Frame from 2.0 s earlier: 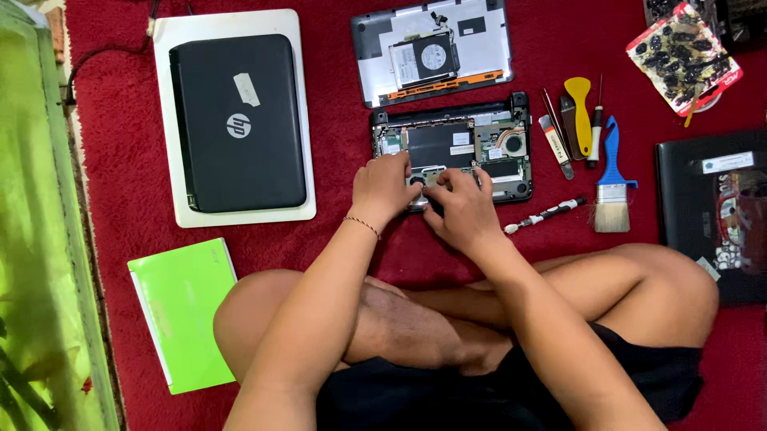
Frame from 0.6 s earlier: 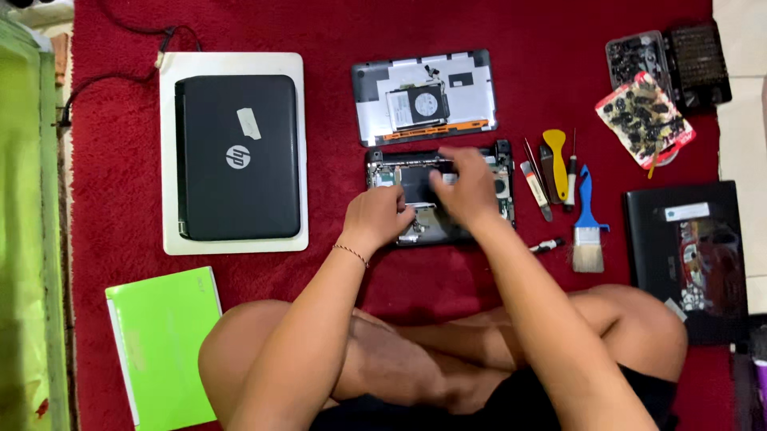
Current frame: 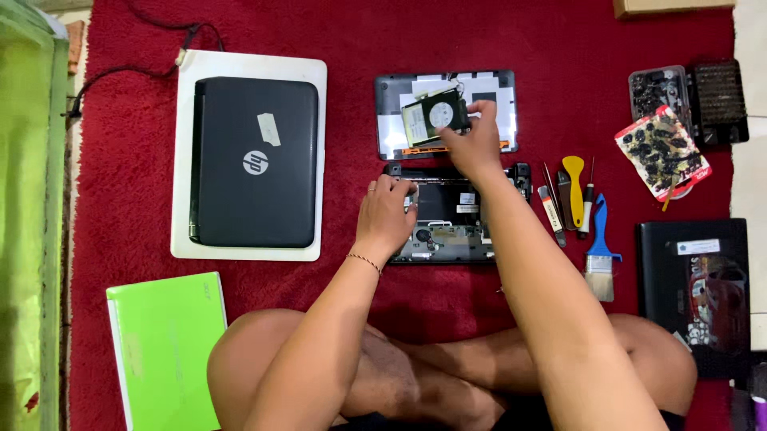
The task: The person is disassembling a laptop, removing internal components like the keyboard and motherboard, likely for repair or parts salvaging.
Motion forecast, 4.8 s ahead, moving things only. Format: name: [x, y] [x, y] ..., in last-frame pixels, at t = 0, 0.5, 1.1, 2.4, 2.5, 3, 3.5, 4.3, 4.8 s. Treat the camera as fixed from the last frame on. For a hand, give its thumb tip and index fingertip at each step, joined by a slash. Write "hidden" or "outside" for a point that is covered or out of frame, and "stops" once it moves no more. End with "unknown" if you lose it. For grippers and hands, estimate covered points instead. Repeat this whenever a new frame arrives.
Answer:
laptop hard drive in metal bracket: [434, 116] [488, 204] [465, 200] [453, 202] stops
left hand: [410, 208]/[412, 191] [463, 217]/[459, 205] [411, 193]/[409, 173] [433, 228]/[434, 188] [433, 228]/[434, 189] [435, 228]/[442, 210] [452, 254]/[461, 241] [449, 264]/[460, 239] [452, 262]/[459, 242]
right hand: [438, 141]/[471, 114] [530, 198]/[525, 181] [490, 206]/[493, 207] [479, 210]/[493, 206] [475, 216]/[489, 202] [476, 225]/[485, 201] [482, 245]/[477, 232] [475, 239]/[473, 234] [474, 237]/[477, 232]

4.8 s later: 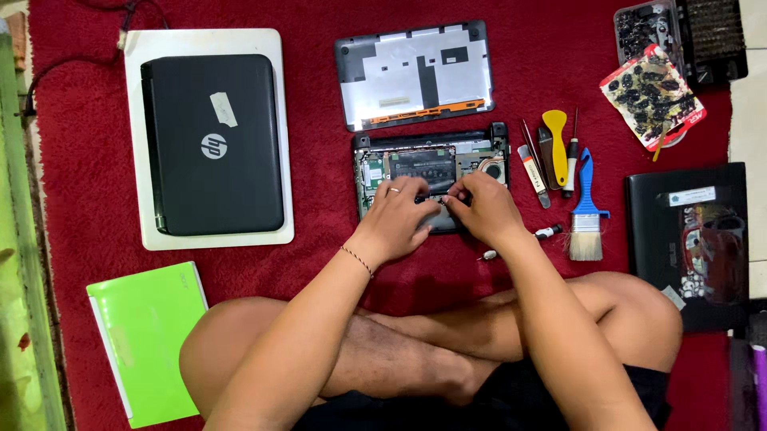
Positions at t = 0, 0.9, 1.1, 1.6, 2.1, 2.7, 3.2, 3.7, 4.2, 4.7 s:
left hand: [427, 230]/[433, 209] [416, 217]/[421, 208] [414, 221]/[423, 205] [423, 233]/[439, 207] [427, 230]/[442, 204] [422, 227]/[432, 198] [415, 213]/[420, 173] [423, 211]/[422, 173] [408, 197]/[407, 161] [416, 213]/[422, 184]
right hand: [449, 202]/[452, 198] [445, 203]/[458, 201] [449, 205]/[463, 202] [452, 205]/[458, 196] [474, 251]/[474, 216] [464, 214]/[458, 196] [442, 214]/[450, 182] [445, 213]/[452, 184] [461, 207]/[457, 185] [496, 217]/[495, 205]

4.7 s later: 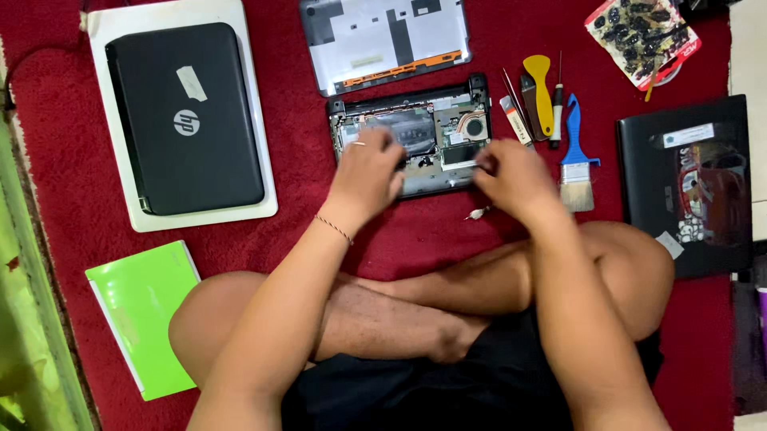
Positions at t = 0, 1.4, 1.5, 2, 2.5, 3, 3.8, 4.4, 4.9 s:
black and white screwdriver: [499, 206] [470, 114] [469, 115] [465, 123] [486, 102] [470, 97] [450, 82] [420, 75] [410, 93]
left hand: [397, 176]/[401, 145] [386, 131]/[392, 133] [387, 130]/[393, 135] [391, 136]/[394, 140] [405, 166]/[400, 121] [413, 177]/[410, 124] [413, 182]/[413, 130] stops
right hand: [477, 173]/[477, 161] [482, 120]/[492, 115] [482, 121]/[492, 117] [485, 123]/[495, 118] [506, 104]/[515, 101] [494, 102]/[499, 96] [465, 90]/[471, 83] [435, 90]/[456, 75] [427, 101]/[443, 70]

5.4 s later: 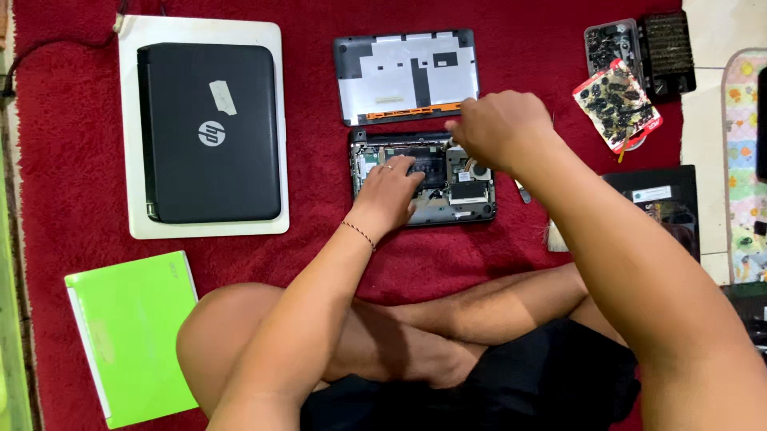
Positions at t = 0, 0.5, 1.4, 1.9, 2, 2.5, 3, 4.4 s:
left hand: [412, 208]/[422, 174] [420, 247]/[416, 255] [416, 248]/[418, 258] [427, 261]/[422, 259] [425, 259]/[421, 257] [424, 243]/[424, 243] [437, 228]/[436, 229] [433, 199]/[441, 197]
right hand: [460, 132]/[475, 119] [455, 121]/[482, 125] [456, 116]/[486, 128] [459, 114]/[489, 127] [461, 130]/[480, 109] [460, 125]/[482, 106] [465, 126]/[481, 111] [460, 110]/[487, 119]

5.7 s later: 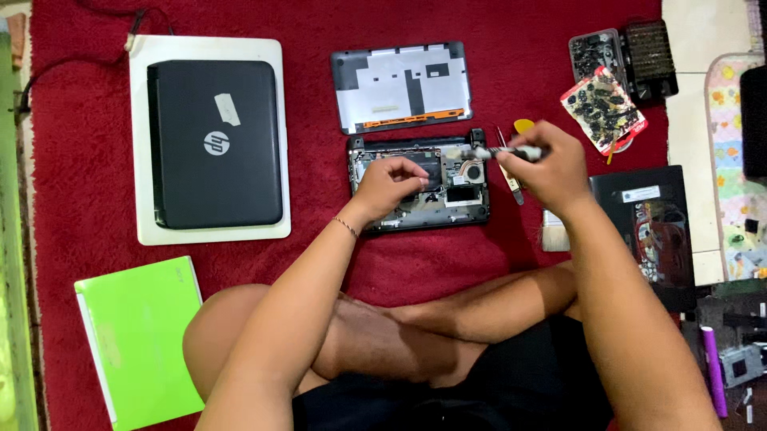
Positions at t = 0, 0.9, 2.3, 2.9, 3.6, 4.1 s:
black and white screwdriver: [502, 153] [497, 188] [476, 180] [466, 171] [456, 177] [454, 179]
left hand: [422, 182]/[426, 171] [428, 190]/[433, 179] [418, 226]/[431, 191] [414, 226]/[428, 191] [416, 250]/[412, 254] [423, 250]/[419, 258]
right hand: [500, 156]/[511, 142] [504, 191]/[516, 178] [476, 183]/[485, 172] [463, 181]/[485, 175] [455, 178]/[470, 158] [456, 176]/[471, 162]

